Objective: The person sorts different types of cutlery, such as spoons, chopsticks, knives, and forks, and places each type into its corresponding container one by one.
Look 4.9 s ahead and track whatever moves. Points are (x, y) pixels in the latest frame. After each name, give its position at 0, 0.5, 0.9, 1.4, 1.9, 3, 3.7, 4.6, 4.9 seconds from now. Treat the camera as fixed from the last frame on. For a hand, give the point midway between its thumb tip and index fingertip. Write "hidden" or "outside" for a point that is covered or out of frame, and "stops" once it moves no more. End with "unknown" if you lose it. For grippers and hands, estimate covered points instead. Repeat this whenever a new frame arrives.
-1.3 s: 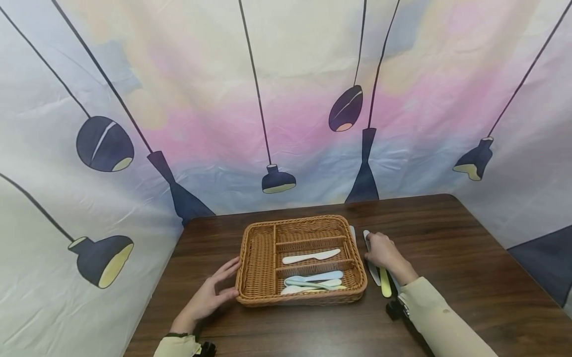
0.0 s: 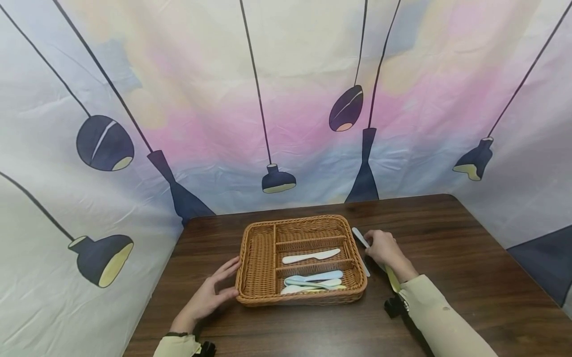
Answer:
light blue plastic knife: (366, 244) (363, 234) (359, 227) (349, 220) (337, 216) (302, 233) (313, 255) stops
right hand: (358, 245) (358, 235) (353, 228) (343, 221) (330, 217) (295, 233) (296, 236) (311, 222) (317, 217)

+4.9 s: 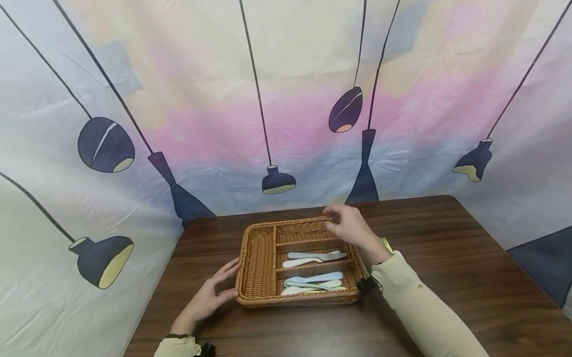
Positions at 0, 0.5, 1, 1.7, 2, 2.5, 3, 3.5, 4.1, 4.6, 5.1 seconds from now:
pale gray-green plastic knife: (364, 267) (364, 267) (364, 267) (364, 267) (364, 267) (364, 266) (365, 255) (360, 242) (361, 229) (352, 221) (339, 217)
right hand: (317, 218) (329, 216) (336, 222) (345, 229) (345, 235) (345, 238) (348, 239) (350, 237) (352, 226) (345, 220) (332, 218)

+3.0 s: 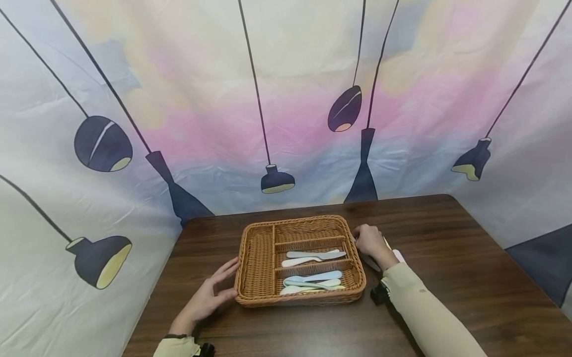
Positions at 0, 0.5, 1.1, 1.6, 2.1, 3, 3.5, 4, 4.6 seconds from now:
pale gray-green plastic knife: (364, 254) (359, 241) (360, 228) (351, 220) (338, 216) (317, 224) (310, 231) (304, 253) (304, 253)
right hand: (347, 239) (349, 236) (351, 225) (344, 219) (331, 217) (309, 224) (302, 232) (299, 235) (304, 230)

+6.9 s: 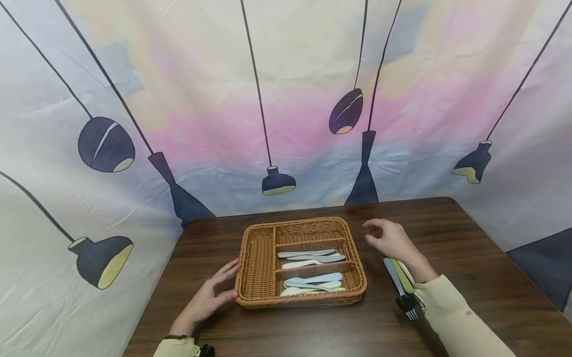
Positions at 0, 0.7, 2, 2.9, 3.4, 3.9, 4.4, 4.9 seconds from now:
pale pink plastic fork: (408, 275) (408, 275) (415, 281) (406, 265) (388, 249) (369, 235) (356, 226) (340, 220)
right hand: (359, 232) (370, 241) (394, 259) (385, 244) (365, 228) (348, 219) (334, 215) (321, 212)

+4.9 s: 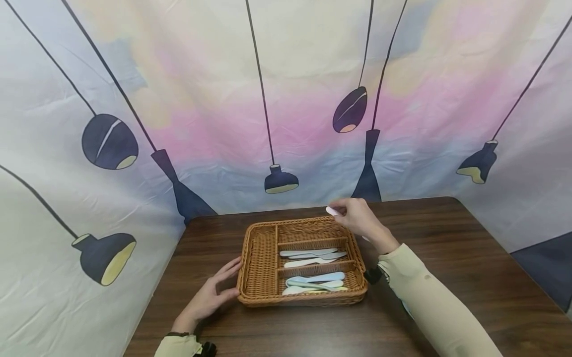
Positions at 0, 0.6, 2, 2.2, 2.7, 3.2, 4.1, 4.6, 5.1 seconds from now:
pale pink plastic fork: (343, 219) (326, 217) (298, 221) (317, 239) stops
right hand: (324, 211) (311, 212) (288, 220) (289, 219) (289, 220) (297, 216) (336, 214) (358, 222) (375, 232)

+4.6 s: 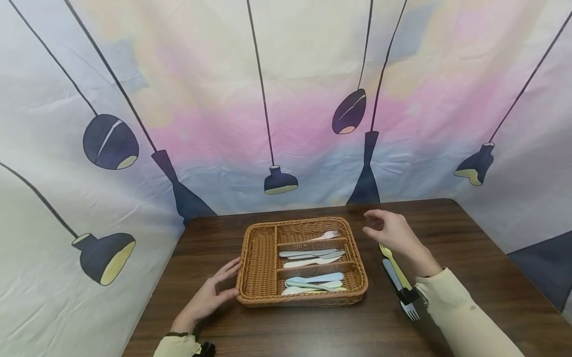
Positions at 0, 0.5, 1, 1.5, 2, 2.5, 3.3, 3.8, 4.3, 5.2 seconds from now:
right hand: (357, 223) (373, 233) (381, 241) (383, 250) (384, 255) (385, 260) (389, 263) (390, 265) (393, 268) (391, 263)

